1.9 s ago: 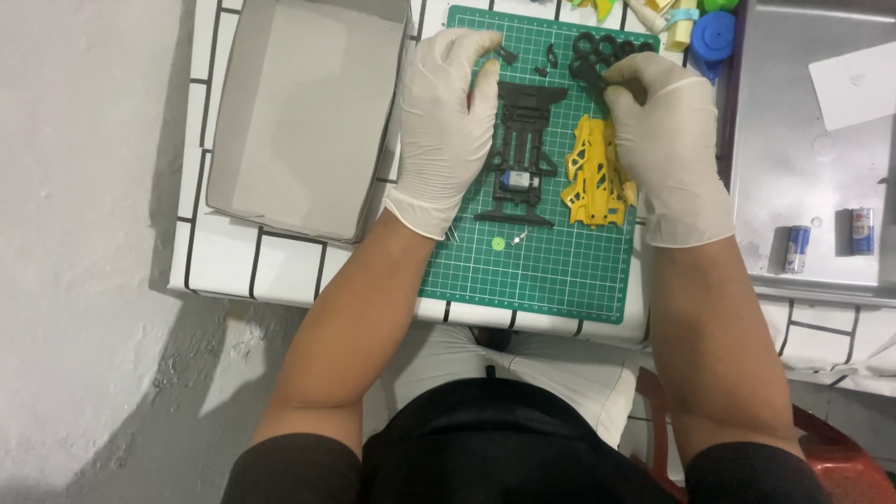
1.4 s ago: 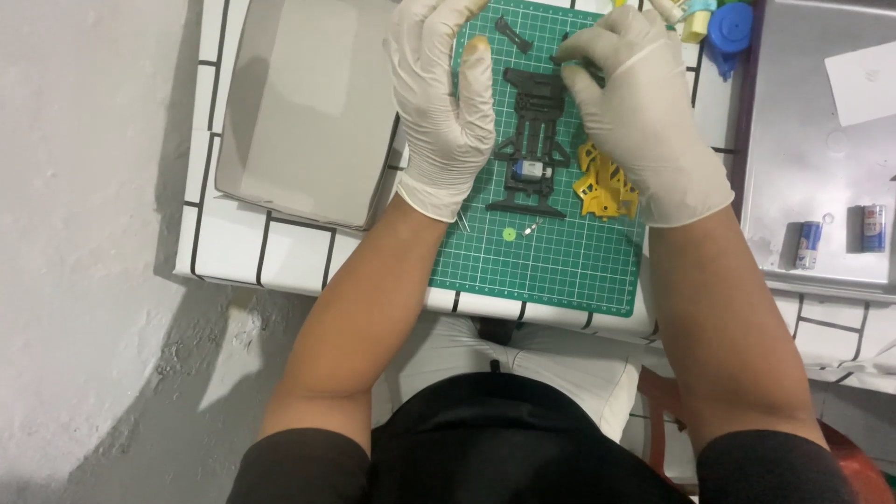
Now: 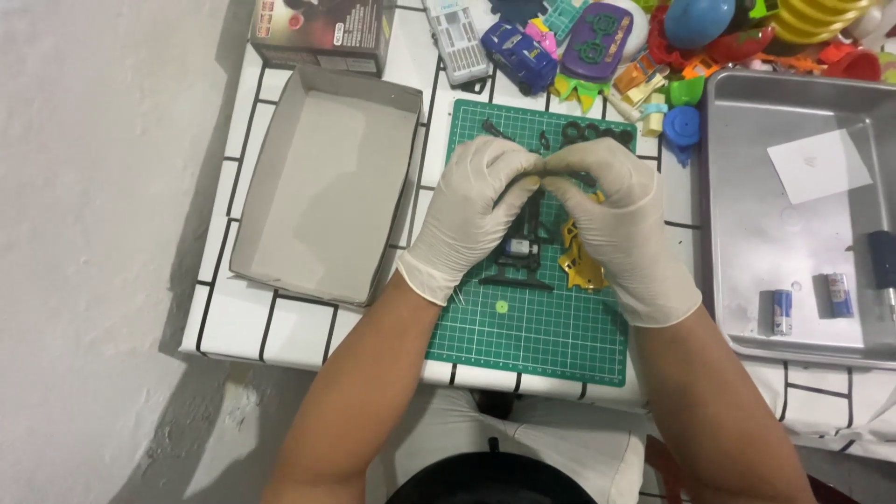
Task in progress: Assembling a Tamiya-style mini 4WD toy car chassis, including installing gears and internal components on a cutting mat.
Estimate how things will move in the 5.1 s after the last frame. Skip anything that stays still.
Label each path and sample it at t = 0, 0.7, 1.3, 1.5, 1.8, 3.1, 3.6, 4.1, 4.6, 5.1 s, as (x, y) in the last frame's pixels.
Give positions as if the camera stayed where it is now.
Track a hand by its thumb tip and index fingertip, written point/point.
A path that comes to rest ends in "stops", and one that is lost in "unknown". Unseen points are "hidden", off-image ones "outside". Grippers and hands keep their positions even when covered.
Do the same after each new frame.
left hand: (542, 179)/(541, 169) (532, 173)/(539, 165) (534, 178)/(544, 171) (536, 184)/(547, 173) (537, 183)/(548, 174) (514, 174)/(531, 167) (504, 177)/(507, 173) (508, 178)/(509, 177) (515, 184)/(506, 178) (518, 187)/(506, 177)
right hand: (548, 177)/(545, 161) (553, 183)/(548, 169) (558, 182)/(550, 169) (559, 182)/(550, 169) (558, 183)/(551, 172) (552, 190)/(547, 189) (531, 194)/(538, 203) (532, 195)/(540, 204) (535, 198)/(536, 197) (563, 182)/(553, 175)

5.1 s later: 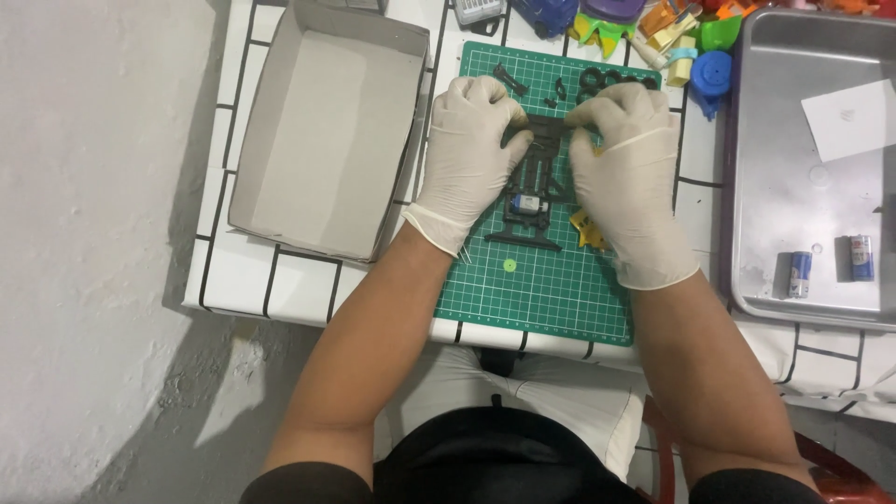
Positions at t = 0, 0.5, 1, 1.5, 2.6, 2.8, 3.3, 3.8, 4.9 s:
tiny black plastic switch piece: (549, 102) (545, 98) (562, 92) (584, 83) hidden hidden hidden hidden hidden
left hand: (531, 136)/(519, 124) (530, 129)/(519, 119) (526, 113)/(524, 97) (522, 122)/(515, 97) (526, 138)/(509, 106) (528, 139)/(510, 107) (531, 143)/(514, 109) (530, 143)/(516, 109) (533, 135)/(532, 93)
right hand: (581, 129)/(570, 121) (549, 96)/(550, 96) (576, 73)/(569, 51) (584, 93)/(585, 84) (552, 136)/(551, 145) (550, 144)/(549, 151) (552, 147)/(551, 152) (554, 146)/(553, 150) (560, 141)/(556, 138)

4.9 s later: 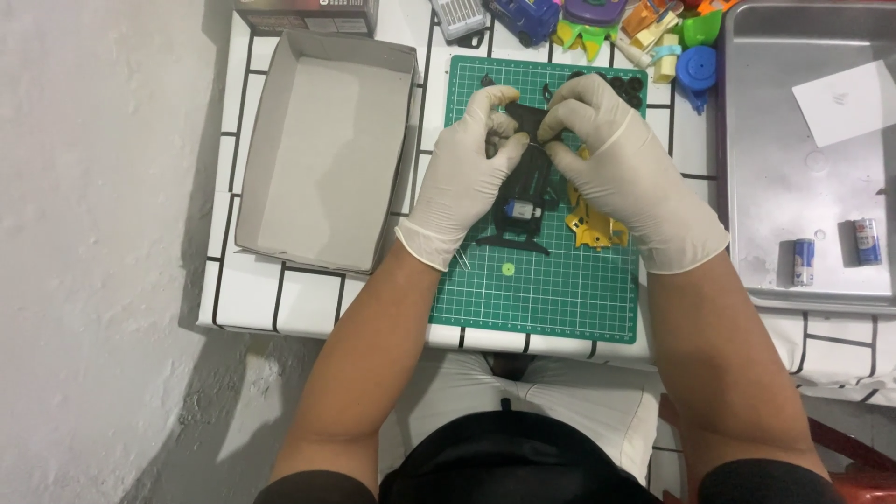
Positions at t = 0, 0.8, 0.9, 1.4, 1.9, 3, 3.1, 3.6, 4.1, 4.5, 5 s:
black plastic gear cover: hidden hidden hidden hidden hidden hidden hidden (577, 128) (582, 125) (553, 118) (535, 114)
left hand: (521, 139)/(518, 99) (521, 138)/(518, 93) (521, 139)/(519, 93) (519, 140)/(516, 95) (503, 126)/(509, 99) (490, 126)/(494, 116) (494, 127)/(499, 117) (499, 128)/(511, 125) (507, 127)/(516, 130) (538, 137)/(539, 97) (513, 116)/(518, 87)
right hand: (548, 143)/(544, 141) (552, 145)/(544, 137) (546, 150)/(542, 138) (539, 149)/(538, 137) (539, 156)/(535, 140) (534, 160)/(530, 137) (533, 159)/(529, 138) (603, 118)/(588, 101) (573, 133)/(575, 121) (563, 119)/(558, 110) (559, 135)/(559, 93)

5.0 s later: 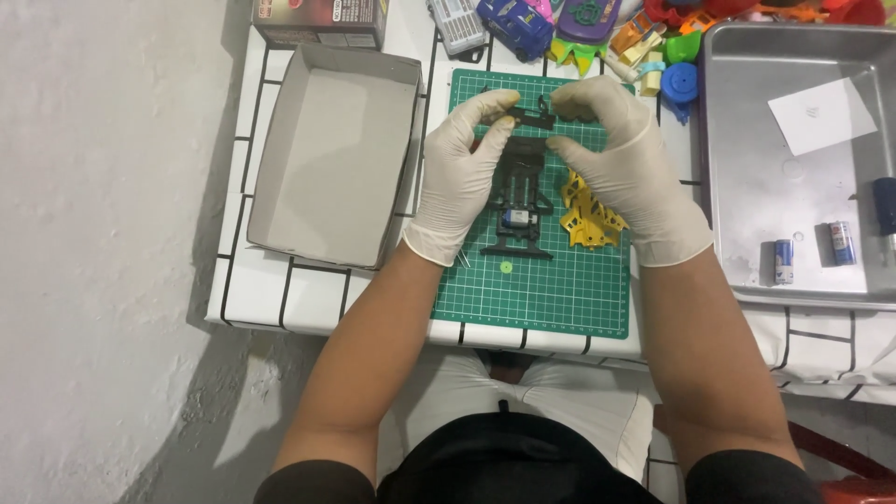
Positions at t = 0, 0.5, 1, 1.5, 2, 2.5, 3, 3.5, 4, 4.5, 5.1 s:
black toy car chassis: (519, 196) (519, 196) (519, 196) (517, 192) (515, 190) (514, 189) (516, 189) (510, 185) (511, 178) (521, 142) (522, 141)
black plastic gear cover: (531, 119) (533, 123) (530, 132) (523, 141) (515, 141) (513, 142) (514, 143) (514, 140) (518, 133) (526, 106) (531, 120)
left hand: (511, 120)/(515, 95) (510, 121)/(515, 98) (513, 137)/(522, 116) (508, 147)/(508, 136) (499, 149)/(501, 138) (497, 151)/(498, 144) (503, 150)/(502, 146) (502, 142)/(497, 144) (503, 132)/(497, 138) (501, 115)/(497, 100) (503, 124)/(504, 105)
right hand: (553, 139)/(552, 100) (552, 130)/(545, 116) (550, 141)/(539, 123) (545, 152)/(533, 140) (536, 152)/(525, 139) (533, 154)/(522, 140) (532, 153)/(521, 141) (539, 152)/(529, 136) (537, 150)/(534, 132) (546, 119)/(555, 106) (550, 129)/(557, 112)

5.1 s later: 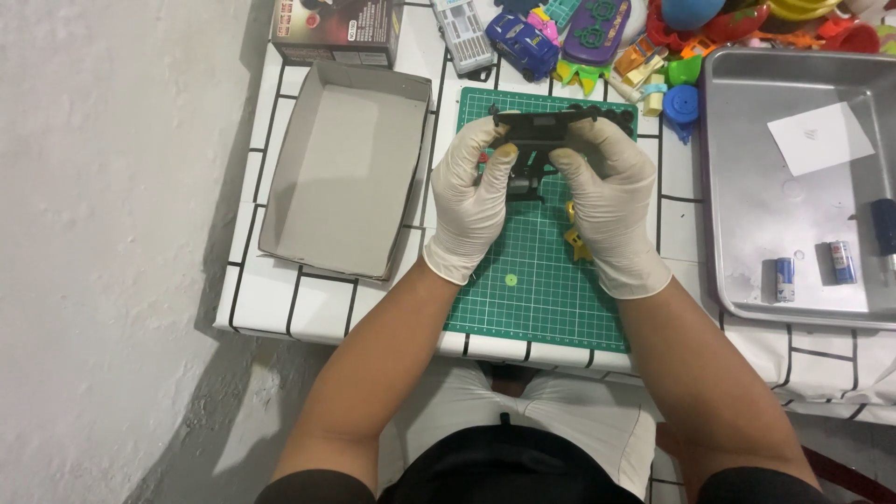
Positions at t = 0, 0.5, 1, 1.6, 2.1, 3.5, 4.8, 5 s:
black toy car chassis: (529, 157) (527, 160) (527, 167) (535, 163) (532, 164) (532, 202) (522, 212) (522, 212)
black plastic gear cover: (538, 137) (535, 138) (537, 132) (549, 136) (548, 138) (535, 158) (527, 169) (527, 168)
left hand: (510, 140)/(511, 123) (505, 140)/(510, 125) (513, 140)/(512, 124) (530, 153)/(516, 123) (526, 149)/(515, 123) (493, 128)/(492, 106) (516, 168)/(526, 158) (514, 167)/(525, 160)
right hand: (556, 146)/(562, 129) (549, 152)/(557, 137) (547, 153)/(559, 139) (552, 158)/(557, 140) (540, 153)/(551, 140) (545, 176)/(539, 133) (531, 193)/(527, 158) (534, 191)/(529, 160)

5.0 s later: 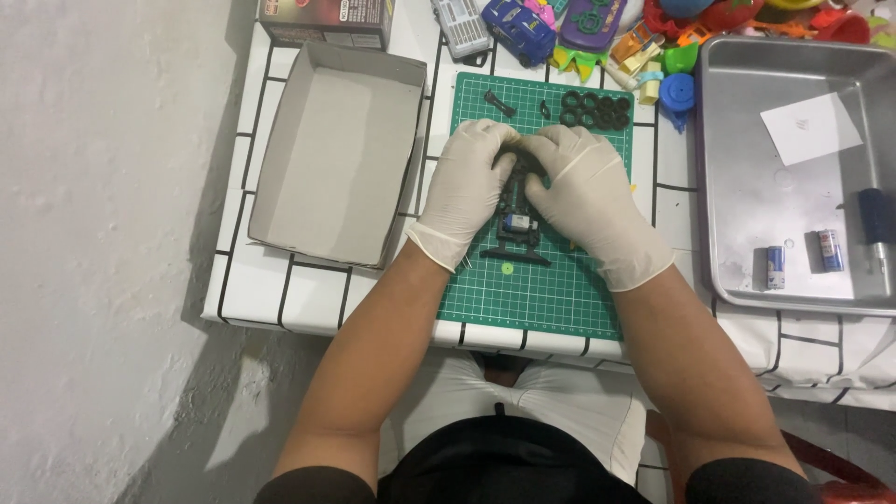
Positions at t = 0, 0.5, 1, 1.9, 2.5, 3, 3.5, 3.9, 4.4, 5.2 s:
black rubber tire: (570, 118) (570, 118) (570, 118) (570, 118) (570, 118) (580, 120) (578, 92) (572, 102) (574, 110) (580, 112)
black wheel hub: (620, 120) (620, 120) (620, 120) (620, 120) (620, 120) (626, 129) (628, 97) (585, 115) stops
left hand: (513, 155)/(523, 148) (465, 109)/(481, 89) (477, 114)/(493, 95) (515, 120)/(496, 112) (530, 125)/(521, 127) (569, 127)/(566, 120) (571, 100)/(575, 87) (561, 108)/(575, 83) (580, 120)/(579, 85) (575, 118)/(580, 90)
right hand: (533, 179)/(528, 148) (538, 172)/(524, 144) (543, 174)/(528, 141) (627, 100)/(635, 139) (665, 125)/(646, 102) (627, 140)/(624, 128) (625, 112)/(632, 75) (579, 122)/(599, 100) (570, 121)/(591, 94) (571, 124)/(584, 110)

